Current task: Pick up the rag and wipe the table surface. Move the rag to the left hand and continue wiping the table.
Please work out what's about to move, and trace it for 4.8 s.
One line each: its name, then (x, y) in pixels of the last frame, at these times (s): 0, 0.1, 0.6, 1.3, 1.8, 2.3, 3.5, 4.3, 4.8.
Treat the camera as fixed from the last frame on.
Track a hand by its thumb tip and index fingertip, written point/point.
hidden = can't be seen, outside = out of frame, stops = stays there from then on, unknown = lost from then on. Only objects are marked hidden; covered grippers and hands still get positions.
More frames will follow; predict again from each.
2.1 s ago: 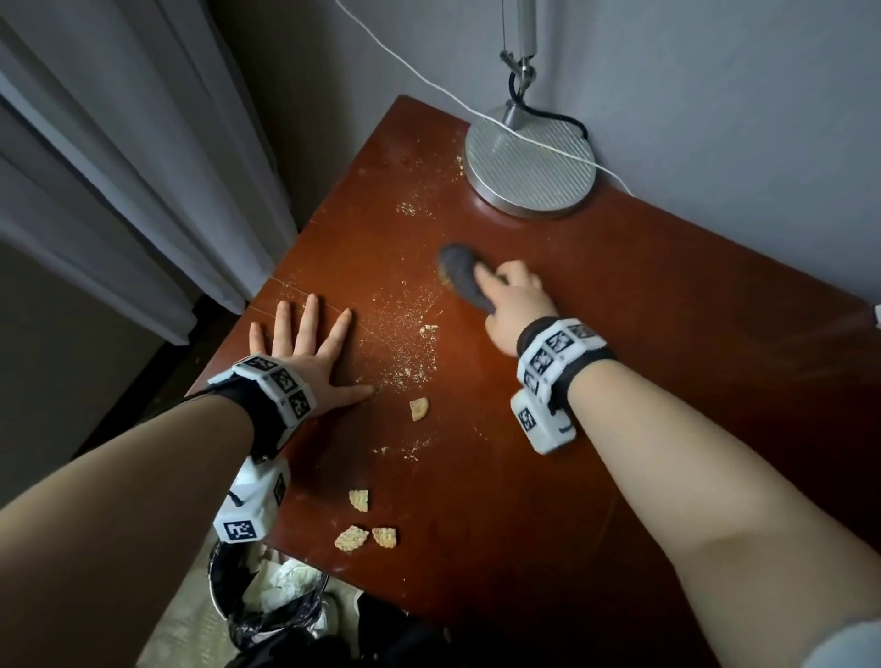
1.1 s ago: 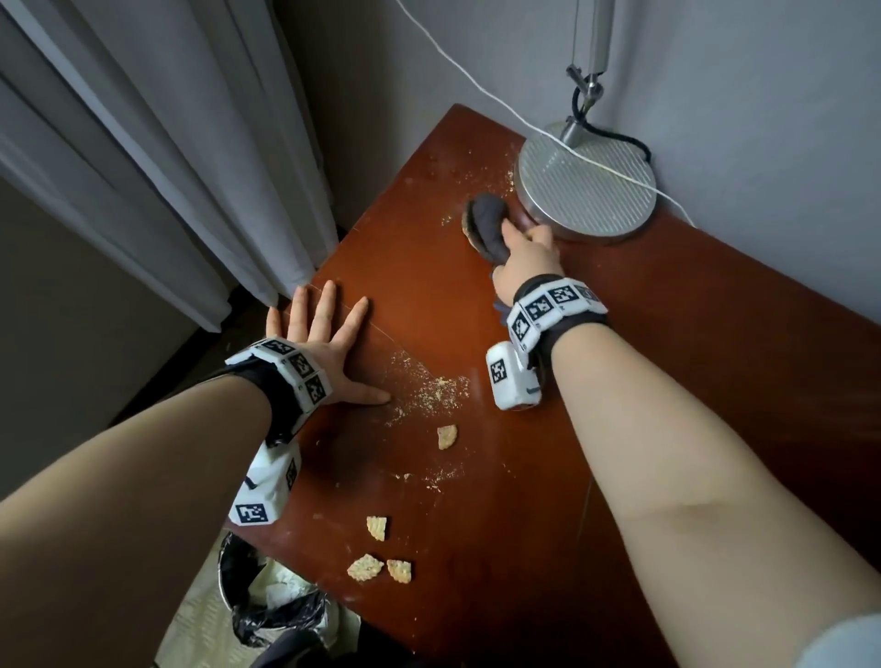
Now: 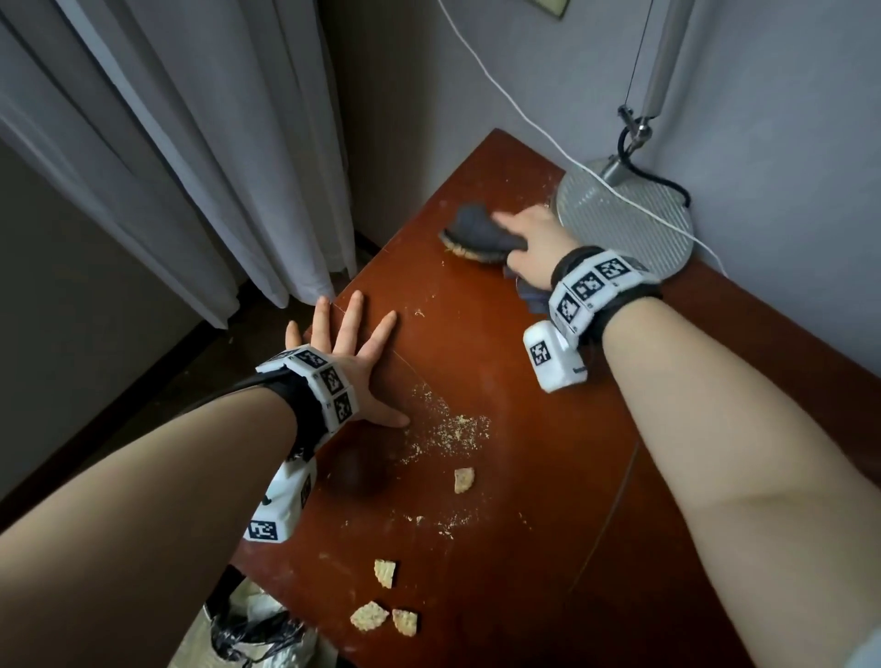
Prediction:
dark gray rag: (480, 234) (497, 189) (428, 280) (535, 249) (521, 193) (489, 281) (505, 255) (530, 292) (452, 273)
left hand: (409, 427)/(393, 313) (409, 427)/(393, 314) (409, 426)/(393, 312) (407, 426)/(393, 313) (407, 426)/(392, 313) (449, 363)/(425, 265) (475, 236)/(530, 235) (494, 279)/(542, 295) (417, 272)/(464, 265)
right hand: (513, 248)/(493, 208) (518, 223)/(516, 177) (463, 284)/(422, 254) (537, 284)/(545, 290) (523, 221)/(529, 208) (565, 303)/(568, 277) (585, 319)/(569, 280) stops

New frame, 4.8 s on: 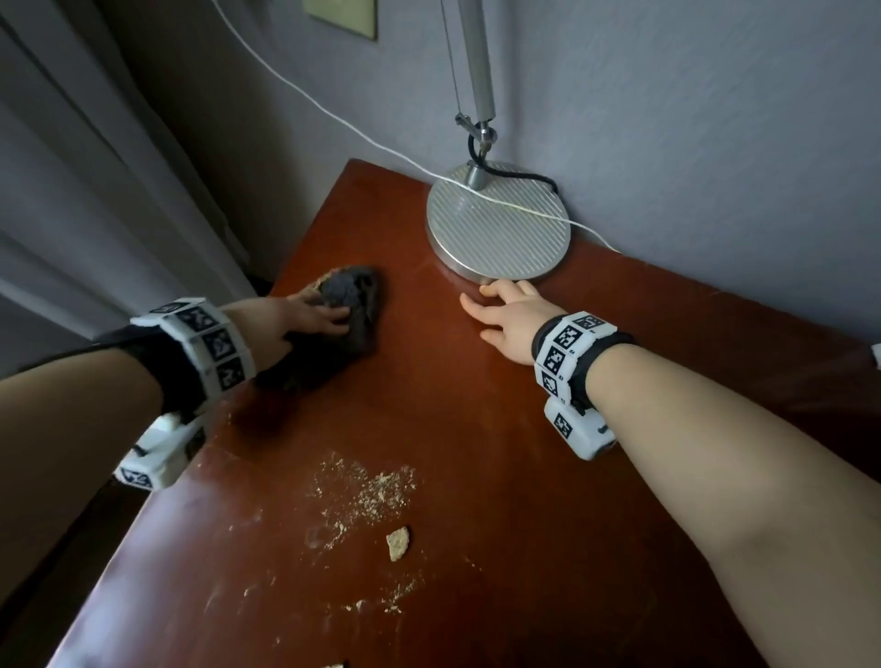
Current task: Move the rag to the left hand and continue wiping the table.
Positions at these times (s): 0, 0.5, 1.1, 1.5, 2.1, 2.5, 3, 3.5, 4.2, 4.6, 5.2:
dark gray rag: (336, 324) (324, 248) (288, 305) (272, 427) (219, 554) (236, 424) (140, 663) outside (455, 501) (387, 571) outside
smooth cracker piece: (398, 543) (398, 543) (398, 543) (398, 543) (398, 543) (398, 543) (398, 543) (398, 543) (398, 543) (331, 579) (315, 604)
cracker crumbs: (374, 493) (374, 493) (374, 493) (374, 493) (374, 493) (374, 493) (374, 493) (374, 493) (374, 493) (329, 516) (306, 556)
left hand: (295, 334)/(349, 310) (297, 281)/(335, 239) (266, 347)/(304, 297) (272, 491)/(286, 396) (141, 596)/(234, 517) (180, 475)/(248, 398) outside/(160, 601) outside outside/(93, 588) outside/(104, 582) outside/(127, 595)
right hand: (481, 328)/(458, 295) (436, 352)/(462, 290) (432, 348)/(460, 289) (439, 365)/(453, 306) (444, 405)/(448, 349) (438, 436)/(440, 374) (358, 605)/(369, 517) outside/(27, 638) (449, 542)/(465, 485) (417, 613)/(406, 546) outside/(386, 667)

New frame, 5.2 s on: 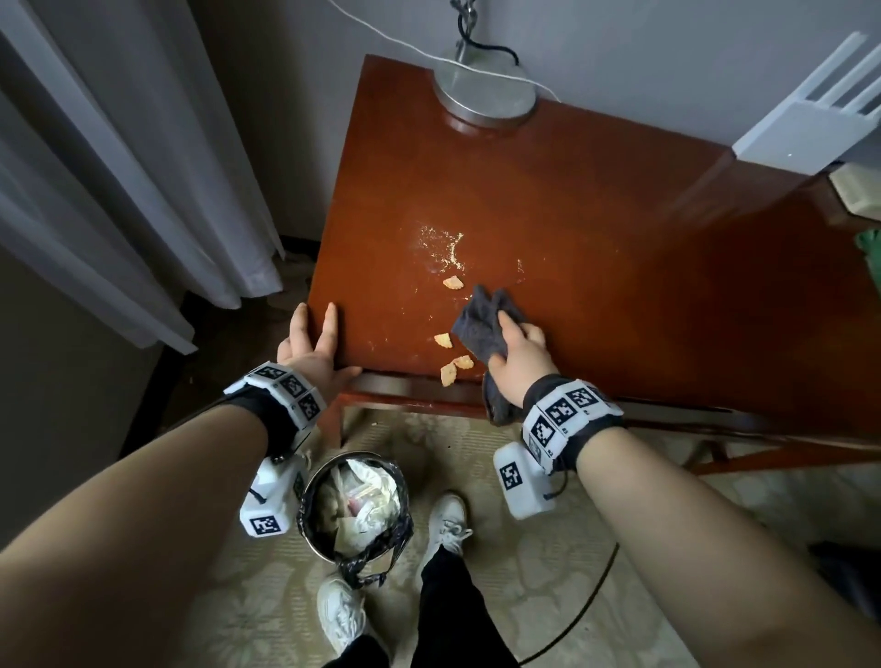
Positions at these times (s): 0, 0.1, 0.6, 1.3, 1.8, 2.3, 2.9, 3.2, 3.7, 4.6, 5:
dark gray rag: (485, 326) (490, 326) (432, 363) (418, 367) (481, 270) (431, 337) (490, 257) (448, 312) (443, 268) (422, 323) (407, 367)
cracker crumbs: (445, 247) (445, 247) (445, 247) (445, 247) (443, 249) (431, 249) (431, 249) (431, 249) (397, 303) hidden hidden
left hand: (358, 366)/(333, 301) (358, 365)/(333, 303) (358, 365)/(333, 303) (360, 369)/(335, 304) (358, 370)/(335, 303) (333, 375)/(334, 305) (347, 368)/(305, 286) (347, 369)/(303, 290) (346, 370)/(302, 288) (322, 387)/(300, 318) (319, 386)/(300, 315)
right hand: (497, 351)/(502, 310) (504, 348)/(514, 310) (448, 383)/(446, 339) (457, 380)/(410, 354) (504, 287)/(492, 252) (477, 347)/(431, 322) (492, 286)/(487, 253) (471, 311)/(441, 288) (470, 290)/(436, 263) (453, 318)/(417, 292) (443, 390)/(404, 362)

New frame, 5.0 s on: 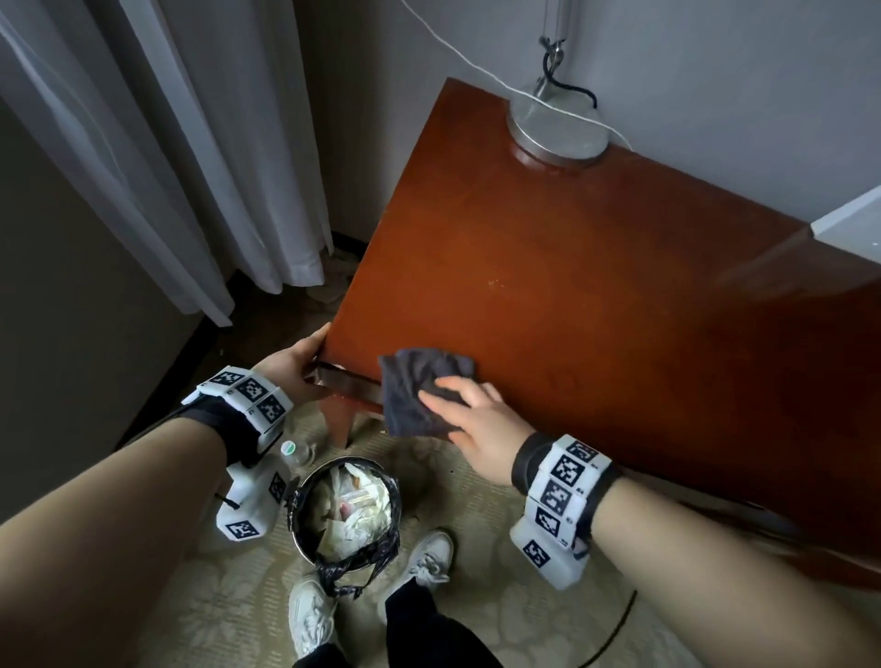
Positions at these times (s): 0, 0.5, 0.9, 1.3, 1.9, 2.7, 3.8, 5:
dark gray rag: (423, 390) (448, 352) (521, 326) (367, 341) (371, 341) (416, 280) (446, 181) (569, 371)
left hand: (333, 390)/(330, 317) (317, 406)/(327, 332) (308, 410)/(331, 334) (306, 392)/(325, 335) (338, 310)/(344, 299) (349, 299)/(346, 291) (346, 385)/(341, 314) (343, 399)/(327, 328)
right hand: (454, 421)/(420, 383) (443, 405)/(441, 347) (509, 366)/(525, 323) (401, 356)/(388, 315) (414, 352)/(381, 324) (447, 300)/(412, 274) (444, 218)/(434, 187) (600, 403)/(589, 358)

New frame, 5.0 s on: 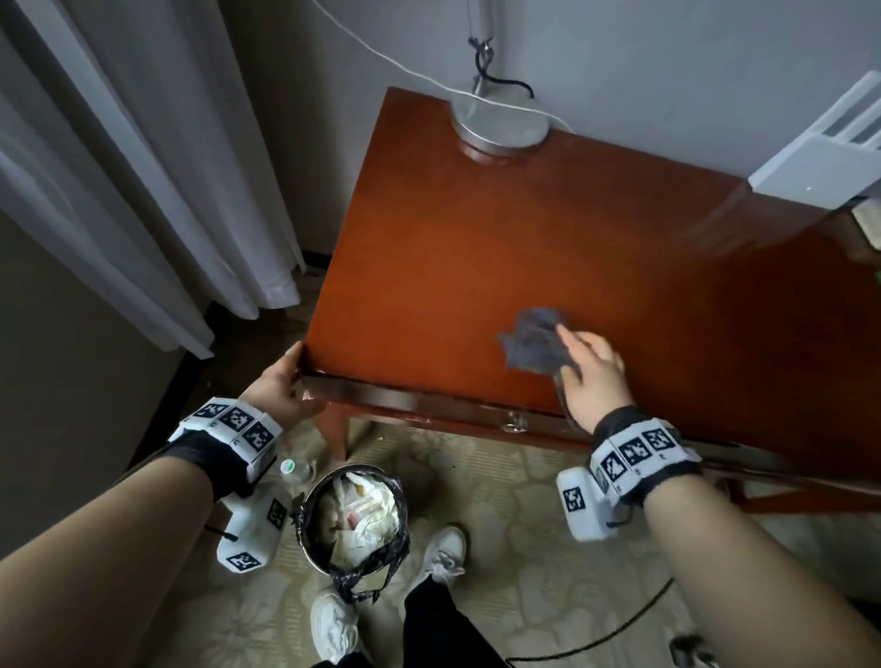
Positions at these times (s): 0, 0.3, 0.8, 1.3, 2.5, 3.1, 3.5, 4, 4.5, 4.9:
dark gray rag: (537, 343) (489, 345) (451, 337) (435, 308) (493, 205) (541, 166) (518, 164) (518, 170) (370, 158) (510, 246)
left hand: (327, 400)/(303, 337) (336, 398)/(305, 335) (480, 396)/(457, 327) (448, 328)/(443, 304) (480, 226)/(472, 204) (549, 193)/(567, 174) (521, 182)/(538, 165) (518, 192)/(535, 168) (379, 196)/(381, 164) (478, 267)/(512, 247)
right hand: (569, 368)/(553, 329) (486, 401)/(469, 352) (533, 321)/(522, 310) (524, 273)/(509, 287) (559, 210)/(571, 182) (556, 208)/(567, 198) (557, 207)/(569, 185) (558, 209)/(568, 184) (557, 207)/(569, 184) (564, 208)/(575, 185)

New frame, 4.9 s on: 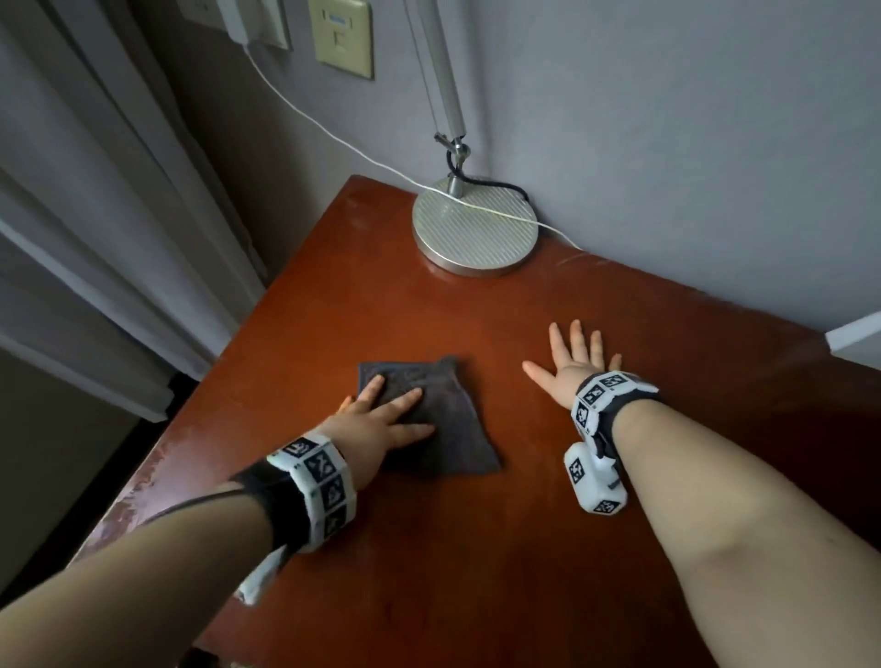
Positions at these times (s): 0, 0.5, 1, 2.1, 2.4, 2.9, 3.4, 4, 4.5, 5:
dark gray rag: (427, 416) (431, 344) (558, 271) (766, 313) (757, 366) outside outside (808, 375) (790, 325) (826, 455)
left hand: (369, 447)/(433, 416) (407, 392)/(444, 340) (579, 303)/(562, 262) (739, 346)/(770, 317) (716, 382)/(760, 368) outside outside (770, 396)/(803, 373) (788, 355)/(799, 318) (783, 455)/(827, 468)
right hand: (520, 365)/(550, 328) (693, 421)/(711, 385) (708, 406)/(719, 355) (751, 413)/(741, 364) outside/(858, 427) outside outside outside outside outside

